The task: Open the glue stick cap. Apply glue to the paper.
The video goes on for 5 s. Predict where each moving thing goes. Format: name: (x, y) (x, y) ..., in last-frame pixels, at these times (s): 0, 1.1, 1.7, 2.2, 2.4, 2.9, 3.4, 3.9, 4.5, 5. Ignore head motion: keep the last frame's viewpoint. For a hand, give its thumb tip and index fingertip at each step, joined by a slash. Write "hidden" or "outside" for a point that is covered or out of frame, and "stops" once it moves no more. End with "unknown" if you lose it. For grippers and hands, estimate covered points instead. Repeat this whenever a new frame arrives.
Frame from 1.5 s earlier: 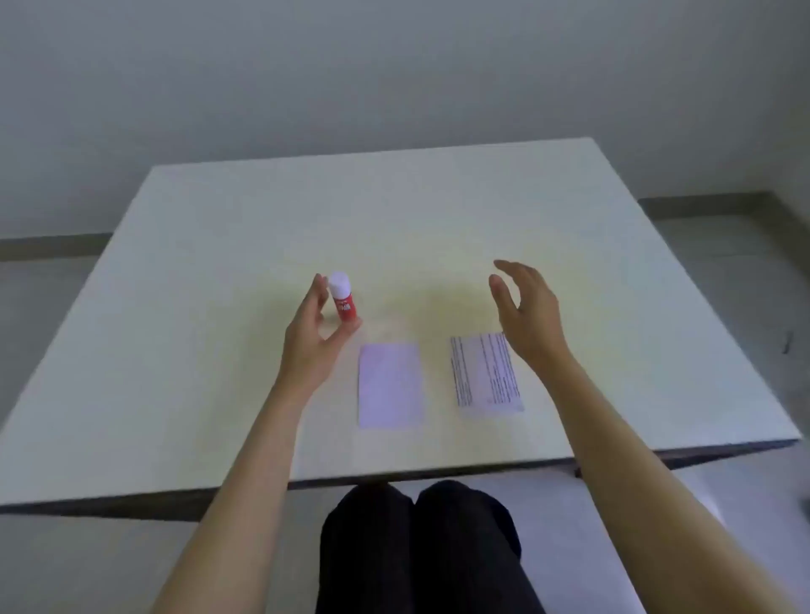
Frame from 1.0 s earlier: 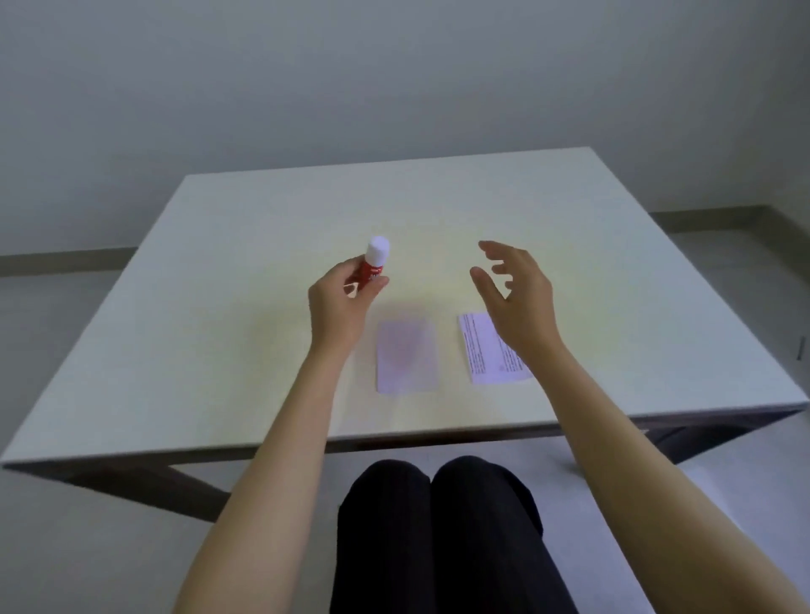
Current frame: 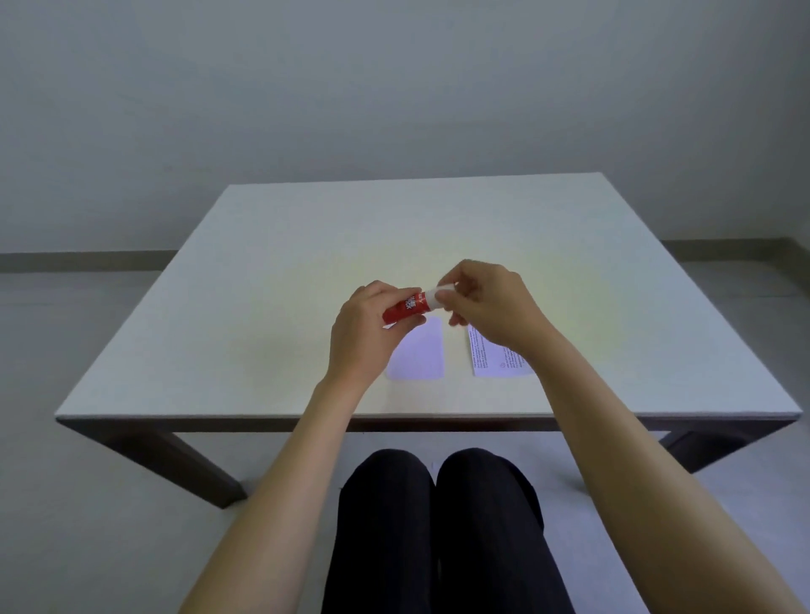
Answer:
red and white glue stick: (408, 308) (423, 284) (418, 294) (413, 301) (421, 296) (440, 291) (439, 287) (443, 288) (498, 266) (443, 301)
white glue stick cap: (442, 296) (546, 292) stops
left hand: (420, 316)/(418, 289) (431, 276)/(428, 283) (428, 288)/(425, 289) (422, 292)/(425, 290) (430, 287)/(438, 287) (453, 282)/(457, 280) (456, 280)/(459, 278) (457, 281)/(462, 276) (450, 293)/(439, 264) (411, 371)/(403, 311)
right hand: (443, 290)/(445, 296) (474, 284)/(478, 258) (444, 298)/(440, 289) (434, 311)/(433, 290) (450, 295)/(451, 284) (477, 285)/(454, 324) (476, 288)/(455, 310) (484, 285)/(461, 324) (507, 268)/(508, 278) (443, 295)/(441, 295)

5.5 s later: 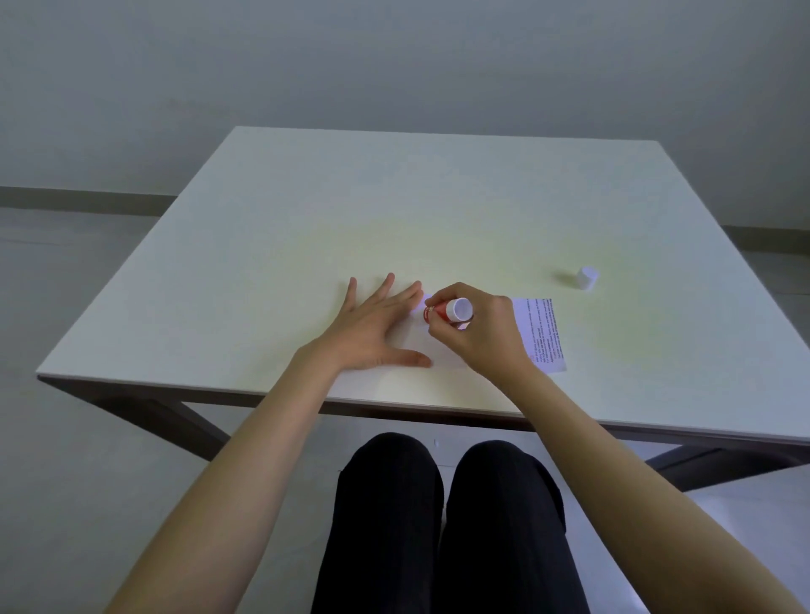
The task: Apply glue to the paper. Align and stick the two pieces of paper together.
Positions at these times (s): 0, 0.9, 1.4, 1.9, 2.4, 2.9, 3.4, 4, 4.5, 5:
red and white glue stick: (444, 313) (455, 323) (463, 328) (472, 337) (485, 350) (500, 344) (508, 305) (386, 204) (381, 240) (380, 243)
left hand: (432, 359)/(424, 283) (430, 360)/(422, 285) (431, 359)/(421, 284) (430, 360)/(421, 286) (429, 359)/(421, 285) (429, 358)/(419, 286) (448, 326)/(432, 257) (387, 202)/(392, 233) (377, 241)/(381, 262) (374, 250)/(323, 211)
right hand: (435, 314)/(433, 309) (441, 326)/(436, 323) (446, 332)/(443, 327) (456, 339)/(455, 335) (474, 350)/(470, 348) (488, 343)/(486, 345) (518, 304)/(508, 308) (483, 348)/(491, 328) (480, 359)/(476, 342) (376, 408)/(420, 363)

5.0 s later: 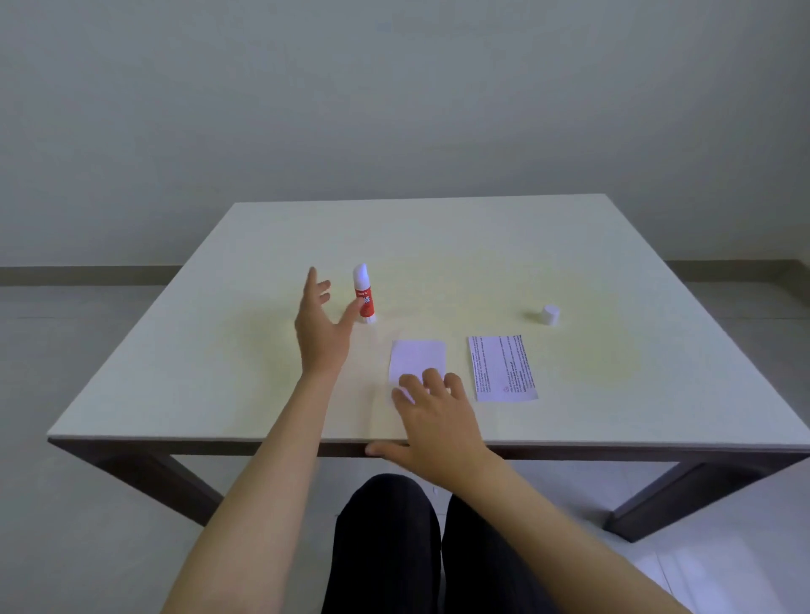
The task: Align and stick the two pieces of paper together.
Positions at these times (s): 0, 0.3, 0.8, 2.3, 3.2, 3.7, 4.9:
blank white paper piece: (418, 366) (409, 393) (479, 309) (504, 362) (503, 365) (483, 370) (464, 367)
left hand: (360, 302)/(314, 272) (322, 303)/(322, 297) (431, 338)/(437, 344) (472, 365)/(473, 370) (474, 365)/(467, 334) (457, 365)/(457, 341) (450, 393)/(442, 337)
right hand: (367, 445)/(406, 401) (428, 432)/(416, 452) (509, 332)/(510, 335) (528, 372)/(538, 382) (526, 370)/(530, 352) (516, 375)/(519, 386) (452, 384)/(441, 347)

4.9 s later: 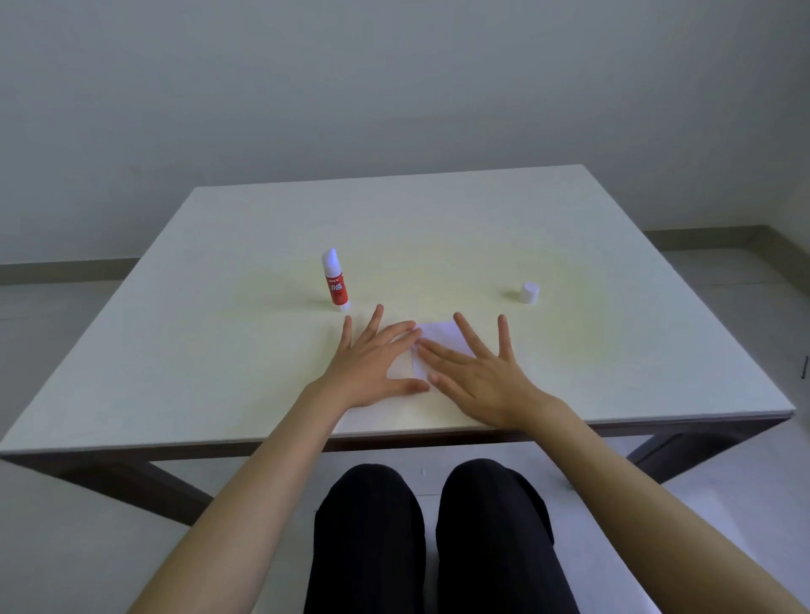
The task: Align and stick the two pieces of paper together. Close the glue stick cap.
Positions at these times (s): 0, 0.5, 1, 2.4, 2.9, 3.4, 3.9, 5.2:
left hand: (429, 380)/(419, 322) (427, 381)/(419, 322) (426, 381)/(418, 322) (428, 384)/(420, 326) (428, 383)/(420, 325) (427, 384)/(419, 325) (427, 384)/(420, 325) (350, 279)/(354, 299)
right hand: (430, 371)/(418, 333) (432, 351)/(428, 314) (446, 353)/(452, 312) (421, 389)/(420, 334) (419, 415)/(416, 355) (455, 409)/(450, 353) (471, 386)/(471, 330) (477, 360)/(483, 364)

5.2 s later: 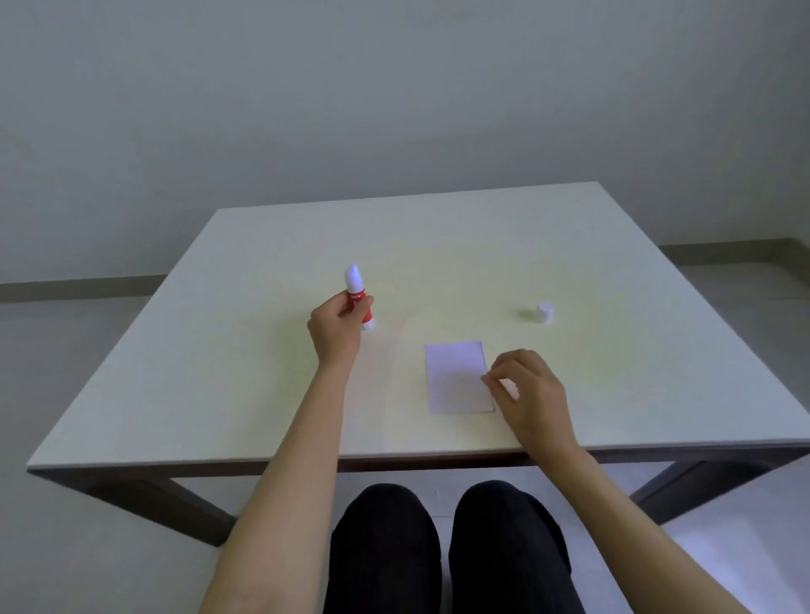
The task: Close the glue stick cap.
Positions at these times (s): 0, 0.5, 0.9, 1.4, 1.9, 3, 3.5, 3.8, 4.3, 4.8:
red and white glue stick: (359, 299) (433, 294) (435, 300) (440, 307) (443, 308) (447, 316) (449, 319) (433, 328) (429, 332) (447, 344)
white glue stick cap: (544, 313) (544, 313) (544, 313) (544, 313) (544, 313) (544, 313) (544, 313) (530, 312) (504, 311) (468, 338)
left hand: (366, 299)/(369, 318) (442, 291)/(448, 289) (454, 301)/(455, 305) (454, 302)/(452, 307) (450, 304)/(451, 312) (454, 309)/(453, 314) (456, 311)/(456, 319) (441, 324)/(439, 329) (434, 332)/(428, 302) (452, 346)/(449, 321)
right hand: (493, 381)/(498, 384) (456, 323)/(447, 331) (457, 318)/(454, 337) (469, 319)/(463, 336) (461, 329)/(469, 339) (466, 351)/(478, 350) (473, 352)/(479, 353) (477, 340)/(501, 298) (507, 316)/(502, 297) (472, 334)/(470, 338)

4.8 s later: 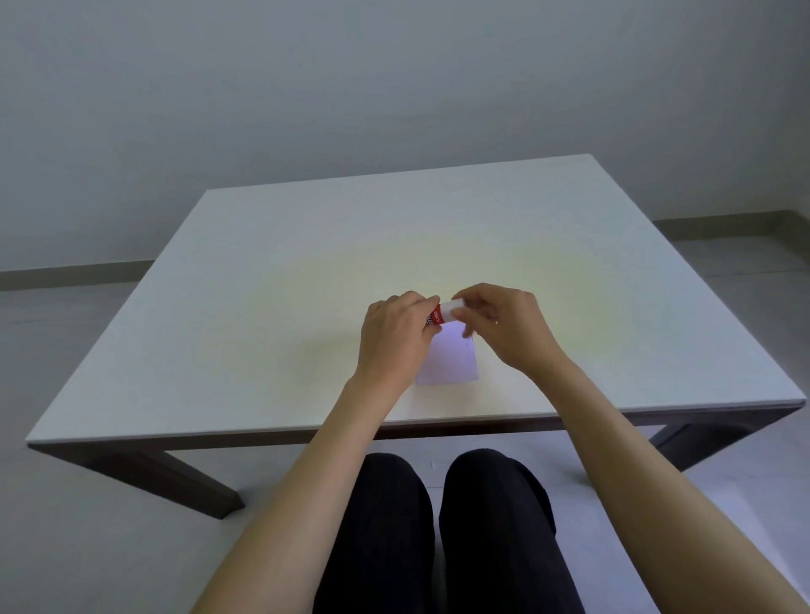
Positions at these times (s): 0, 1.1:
red and white glue stick: (433, 317) (397, 294)
white glue stick cap: (452, 309) (407, 278)
left hand: (437, 319)/(435, 294) (407, 301)/(399, 297)
right hand: (456, 306)/(455, 311) (479, 293)/(474, 340)

